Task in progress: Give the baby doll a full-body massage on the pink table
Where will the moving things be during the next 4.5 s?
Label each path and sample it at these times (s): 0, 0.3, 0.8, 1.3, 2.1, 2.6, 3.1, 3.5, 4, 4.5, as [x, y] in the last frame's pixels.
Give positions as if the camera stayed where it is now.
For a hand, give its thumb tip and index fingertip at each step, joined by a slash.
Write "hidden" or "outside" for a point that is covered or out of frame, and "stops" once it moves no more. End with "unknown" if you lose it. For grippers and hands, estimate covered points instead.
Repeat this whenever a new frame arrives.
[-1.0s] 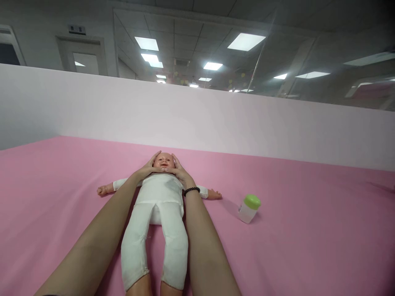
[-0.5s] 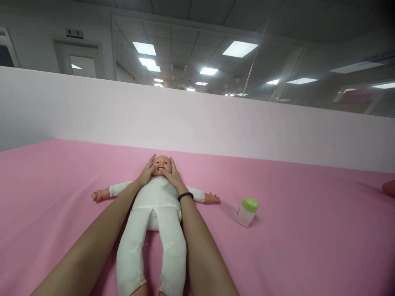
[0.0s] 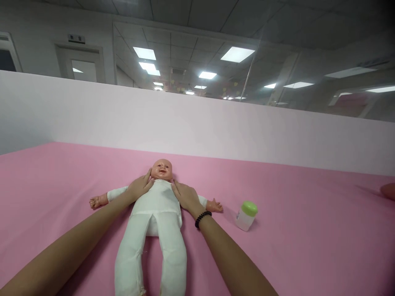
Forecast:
clear jar with green lid: [247, 216] [247, 216] [247, 218] [195, 216] [192, 216] [217, 216] [238, 216] [245, 216] stops
right hand: [172, 184]/[174, 181] [185, 196]/[186, 187] [241, 213]/[242, 205] [191, 211]/[189, 205] [179, 191]/[180, 193] unknown

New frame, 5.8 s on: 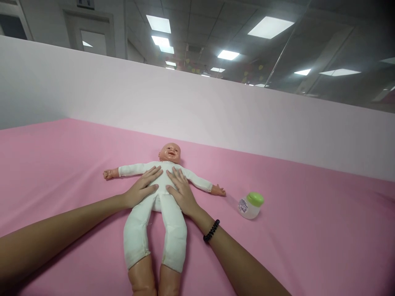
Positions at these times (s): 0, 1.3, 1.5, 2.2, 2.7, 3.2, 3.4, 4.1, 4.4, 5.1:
left hand: [160, 184]/[164, 170] [157, 181]/[158, 178] [157, 182]/[164, 181] [157, 183]/[161, 173] [158, 186]/[166, 173] [157, 183]/[162, 174] [157, 183]/[166, 177] [157, 184]/[161, 177] [158, 185]/[168, 179] [156, 182]/[158, 178]
right hand: [166, 185]/[166, 170] [175, 181]/[171, 178] [172, 183]/[166, 180] [175, 182]/[172, 177] [169, 183]/[166, 171] [175, 182]/[168, 176] [172, 183]/[164, 175] [175, 182]/[167, 178] [168, 184]/[163, 173] [176, 183]/[169, 176]

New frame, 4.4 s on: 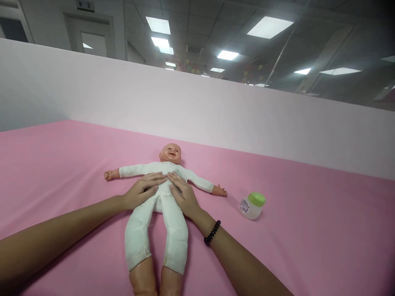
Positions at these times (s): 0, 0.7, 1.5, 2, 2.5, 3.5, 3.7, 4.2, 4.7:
left hand: [159, 186]/[169, 179] [157, 183]/[159, 179] [139, 177]/[145, 165] [128, 172]/[129, 165] [133, 159]/[131, 158] [136, 162]/[137, 159] [136, 162]/[135, 158] [148, 173]/[151, 162] [133, 159]/[127, 155]
right hand: [169, 185]/[164, 174] [177, 184]/[170, 177] [198, 185]/[197, 176] [209, 176]/[225, 166] [203, 176]/[203, 170] [200, 172]/[204, 168] [203, 172]/[207, 170] [188, 183]/[185, 171] [209, 172]/[221, 166]

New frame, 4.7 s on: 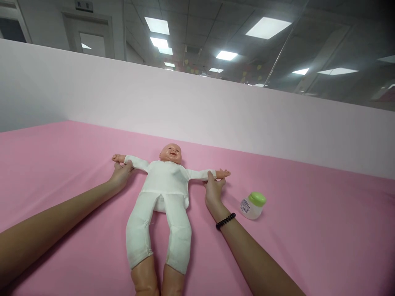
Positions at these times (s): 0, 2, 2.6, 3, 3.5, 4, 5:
left hand: [134, 159]/[127, 155] [130, 160]/[121, 155] [146, 169]/[146, 160] [130, 160]/[123, 159] [150, 177]/[156, 171] [129, 159]/[124, 158] [128, 159]/[122, 161]
right hand: [209, 172]/[221, 166] [211, 171]/[219, 166] [189, 172]/[189, 165] [219, 172]/[216, 171] [180, 183]/[178, 174] [216, 176]/[215, 174] [216, 176]/[217, 175]

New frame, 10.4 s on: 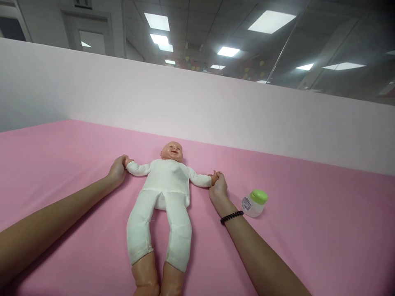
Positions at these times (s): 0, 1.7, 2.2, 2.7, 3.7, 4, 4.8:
left hand: [127, 158]/[126, 159] [126, 159]/[127, 159] [127, 159]/[127, 158] [127, 159]/[128, 158] [127, 159]/[128, 158] [127, 159]/[128, 159] [124, 161]/[118, 153]

